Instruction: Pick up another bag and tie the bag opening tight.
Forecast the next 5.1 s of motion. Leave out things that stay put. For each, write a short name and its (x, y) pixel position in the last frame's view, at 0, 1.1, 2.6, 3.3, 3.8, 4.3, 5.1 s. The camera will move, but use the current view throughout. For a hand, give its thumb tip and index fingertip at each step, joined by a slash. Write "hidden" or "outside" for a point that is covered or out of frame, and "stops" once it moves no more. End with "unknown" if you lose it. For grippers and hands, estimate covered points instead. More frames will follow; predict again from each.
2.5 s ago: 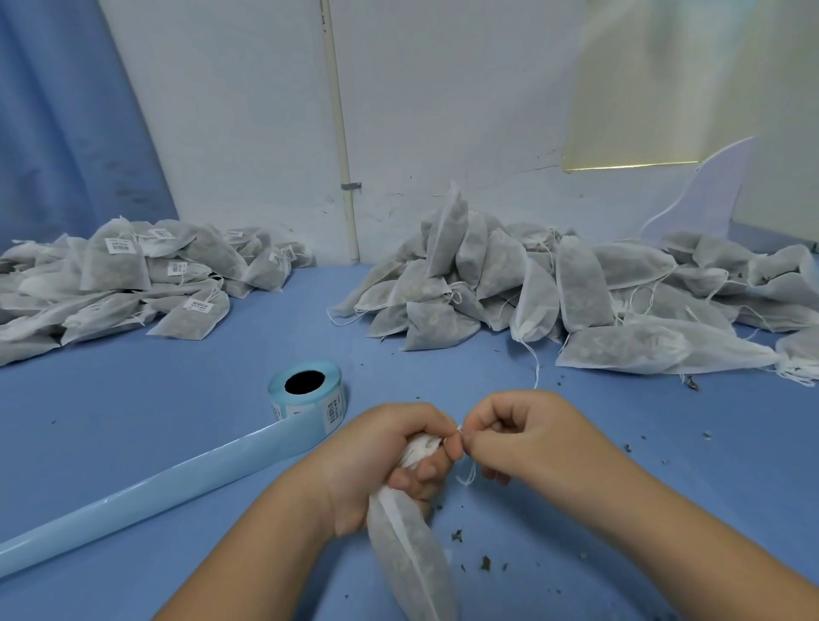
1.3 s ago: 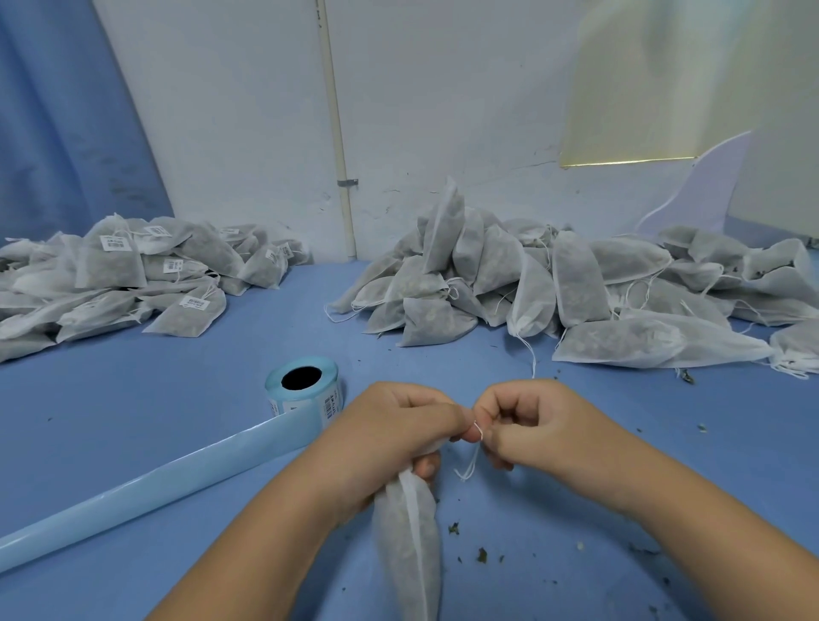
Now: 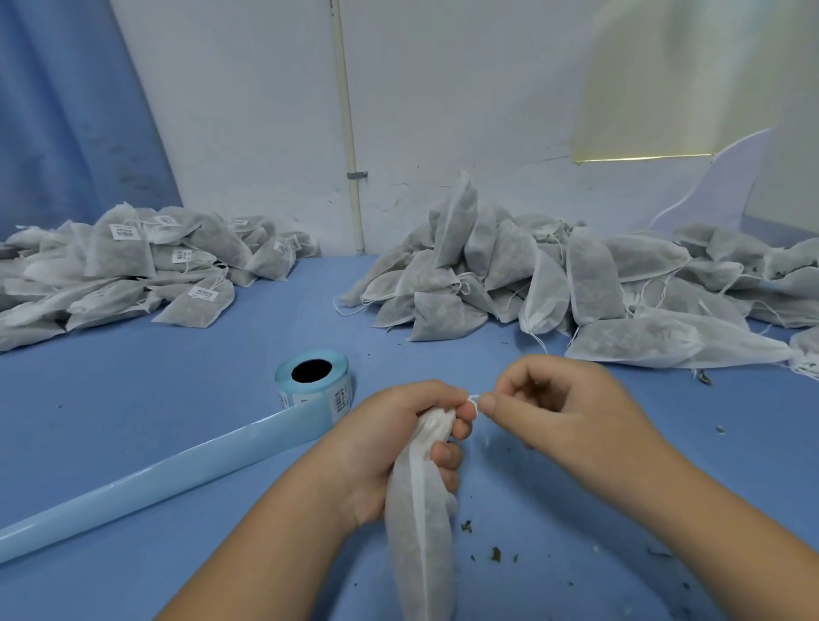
white drawstring herb bag: (421, 519) (418, 526) (428, 528) (429, 532) (425, 526) (431, 526) (446, 529)
left hand: (475, 404)/(471, 426) (483, 405)/(481, 429) (477, 392)/(477, 418) (474, 382)/(467, 416) (472, 378)/(472, 418) (473, 388)/(476, 427) (490, 384)/(490, 420)
right hand: (472, 404)/(492, 407) (468, 431)/(490, 438) (487, 412)/(475, 423) (481, 412)/(479, 431) (471, 405)/(475, 426) (482, 412)/(491, 420) (488, 411)/(494, 426)

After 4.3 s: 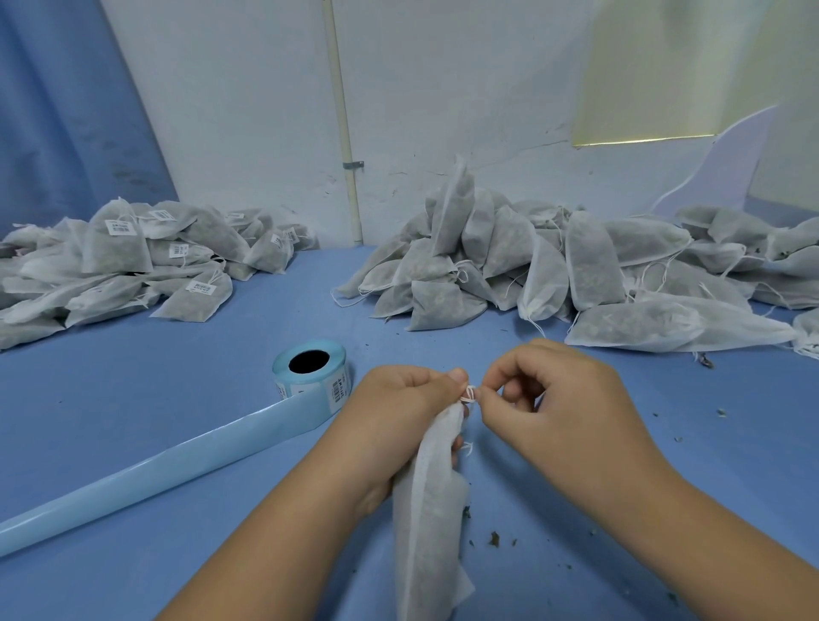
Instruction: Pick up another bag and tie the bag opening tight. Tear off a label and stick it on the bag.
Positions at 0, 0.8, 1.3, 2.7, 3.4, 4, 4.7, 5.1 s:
white drawstring herb bag: (429, 512) (444, 515) (419, 506) (484, 474) (473, 426) (301, 507) (156, 555) (229, 458)
light blue label roll: (311, 375) (311, 375) (311, 375) (311, 375) (311, 375) (311, 375) (295, 381) (290, 382)
left hand: (470, 375)/(472, 413) (487, 370)/(487, 407) (462, 359)/(470, 390) (502, 392)/(512, 416) (462, 365)/(447, 401) (308, 440)/(297, 456) (165, 487)/(146, 499) (223, 416)/(198, 434)
right hand: (478, 398)/(488, 406) (485, 397)/(491, 412) (514, 368)/(541, 383) (564, 314)/(593, 323) (471, 405)/(460, 403) (419, 423)/(403, 410) (323, 397)/(293, 380) (309, 406)/(304, 391)

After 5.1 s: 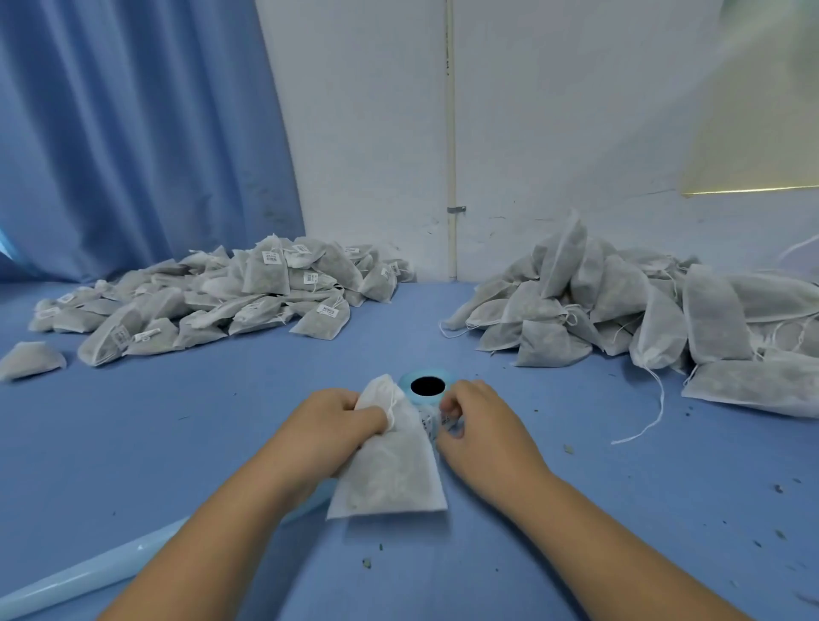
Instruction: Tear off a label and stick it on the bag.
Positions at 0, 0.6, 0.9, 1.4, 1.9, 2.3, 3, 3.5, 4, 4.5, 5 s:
white drawstring herb bag: (389, 456) (369, 430) (378, 432) (472, 474) (464, 476) (468, 468) (467, 497) (414, 488) (318, 377) (301, 298) (301, 298)
small white printed label: (433, 424) (425, 420) (439, 420) (515, 397) (494, 415) (487, 421) (458, 428) (406, 424) (306, 331) (316, 299) (316, 299)
left hand: (384, 421)/(368, 432) (383, 411)/(413, 413) (388, 413)/(404, 412) (475, 433)/(469, 455) (497, 441)/(490, 446) (499, 434)/(493, 454) (462, 440)/(471, 429) (370, 407)/(390, 409) (233, 349)/(271, 364) (292, 344)/(304, 344) (551, 365)/(560, 371)
right hand: (443, 422)/(439, 409) (421, 424)/(428, 432) (442, 432)/(450, 440) (537, 406)/(532, 390) (527, 445)/(506, 410) (516, 456)/(494, 420) (456, 433)/(451, 434) (364, 386)/(350, 421) (270, 391)/(277, 393) (338, 338)/(330, 338) (575, 392)/(552, 382)

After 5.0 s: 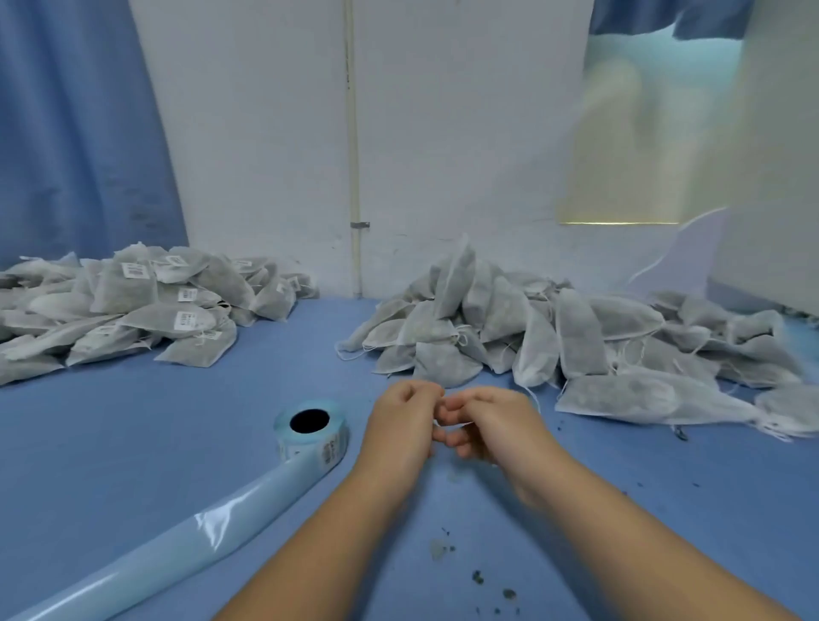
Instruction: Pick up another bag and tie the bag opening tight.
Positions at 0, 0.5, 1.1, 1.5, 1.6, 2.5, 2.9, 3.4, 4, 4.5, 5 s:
white drawstring herb bag: (536, 348) (537, 346) (481, 417) (454, 428) (448, 428) (458, 509) (482, 555) (409, 522) (427, 597) (427, 588) (426, 616)
left hand: (435, 393)/(444, 398) (452, 427)/(466, 421) (480, 431)/(499, 361) (456, 426)/(452, 420) (437, 415)/(440, 414) (500, 406)/(518, 436) (543, 428)/(559, 448) (494, 404)/(510, 430) (525, 455)/(527, 481) (491, 451)/(497, 472) (516, 490)/(509, 509)
right hand: (459, 419)/(438, 409) (543, 393)/(515, 357) (508, 412)/(480, 411) (490, 453)/(476, 437) (496, 455)/(493, 463) (523, 402)/(524, 420) (529, 399)/(528, 414) (518, 438)/(510, 451) (518, 436)/(513, 450) (507, 440)/(510, 450) (501, 493)/(507, 502)

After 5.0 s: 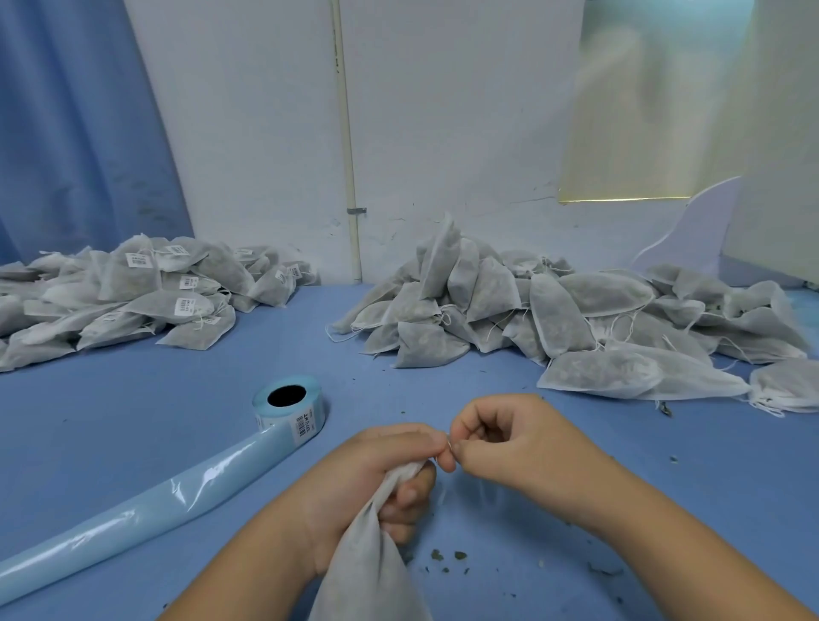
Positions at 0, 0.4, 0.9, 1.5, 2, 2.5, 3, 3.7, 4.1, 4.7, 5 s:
white drawstring herb bag: (366, 570) (363, 583) (357, 589) (347, 578) (351, 597) (355, 588) (376, 580) (362, 584) (357, 576) (418, 551) (408, 499)
left hand: (452, 451)/(448, 471) (453, 458)/(444, 493) (450, 473)/(440, 507) (434, 452)/(424, 478) (427, 454)/(411, 483) (430, 436)/(423, 470) (425, 432)/(412, 471) (425, 428)/(421, 458) (421, 424)/(413, 447) (449, 497)/(442, 497) (416, 424)/(402, 451)
right hand: (447, 457)/(448, 465) (454, 476)/(430, 481) (437, 491)/(428, 499) (425, 464)/(432, 450) (430, 470)/(416, 481) (424, 455)/(425, 471) (423, 462)/(427, 472) (458, 410)/(453, 421) (478, 424)/(486, 433) (518, 356)/(538, 373) (415, 465)/(419, 474)

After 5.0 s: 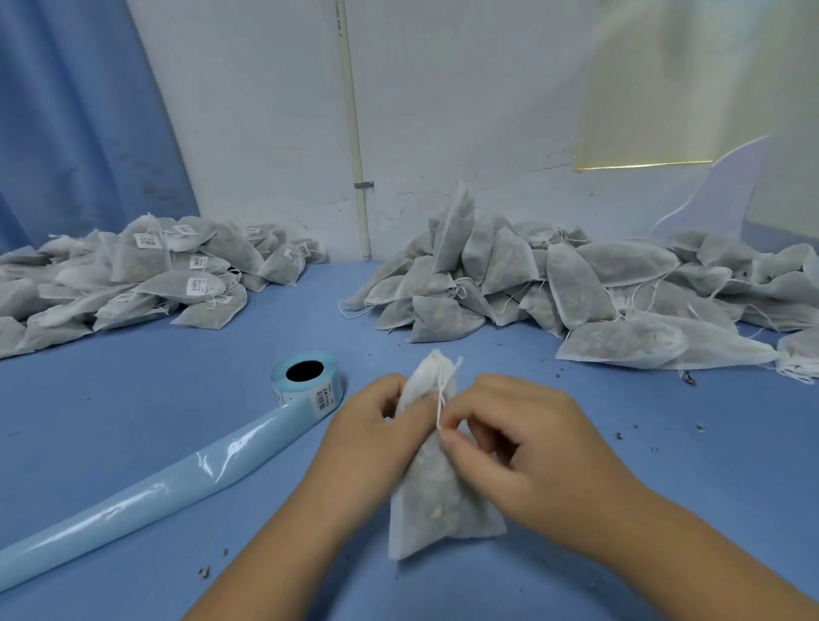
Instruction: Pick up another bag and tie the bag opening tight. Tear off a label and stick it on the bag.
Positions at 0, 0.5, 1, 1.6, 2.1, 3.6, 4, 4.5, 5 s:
white drawstring herb bag: (435, 467) (429, 451) (226, 424) (255, 419) (285, 437) (365, 444) (353, 443) (358, 455) (370, 446)
light blue label roll: (307, 384) (307, 384) (307, 384) (281, 377) (256, 386) stops
small white printed label: (322, 398) (322, 398) (322, 398) (320, 395) (359, 380) (397, 405) (365, 401) (347, 415) (367, 417)
left hand: (439, 395)/(426, 421) (429, 409)/(441, 428) (216, 413)/(235, 410) (253, 402)/(274, 398) (270, 393)/(286, 395) (379, 422)/(382, 403) (381, 414)/(383, 398) (385, 433)/(398, 404) (371, 439)/(363, 390)
right hand: (442, 435)/(446, 443) (450, 433)/(420, 423) (328, 404)/(332, 407) (310, 395)/(326, 406) (385, 382)/(380, 391) (395, 421)/(380, 378) (379, 429)/(352, 396) (370, 427)/(334, 403) (364, 412)/(371, 404)

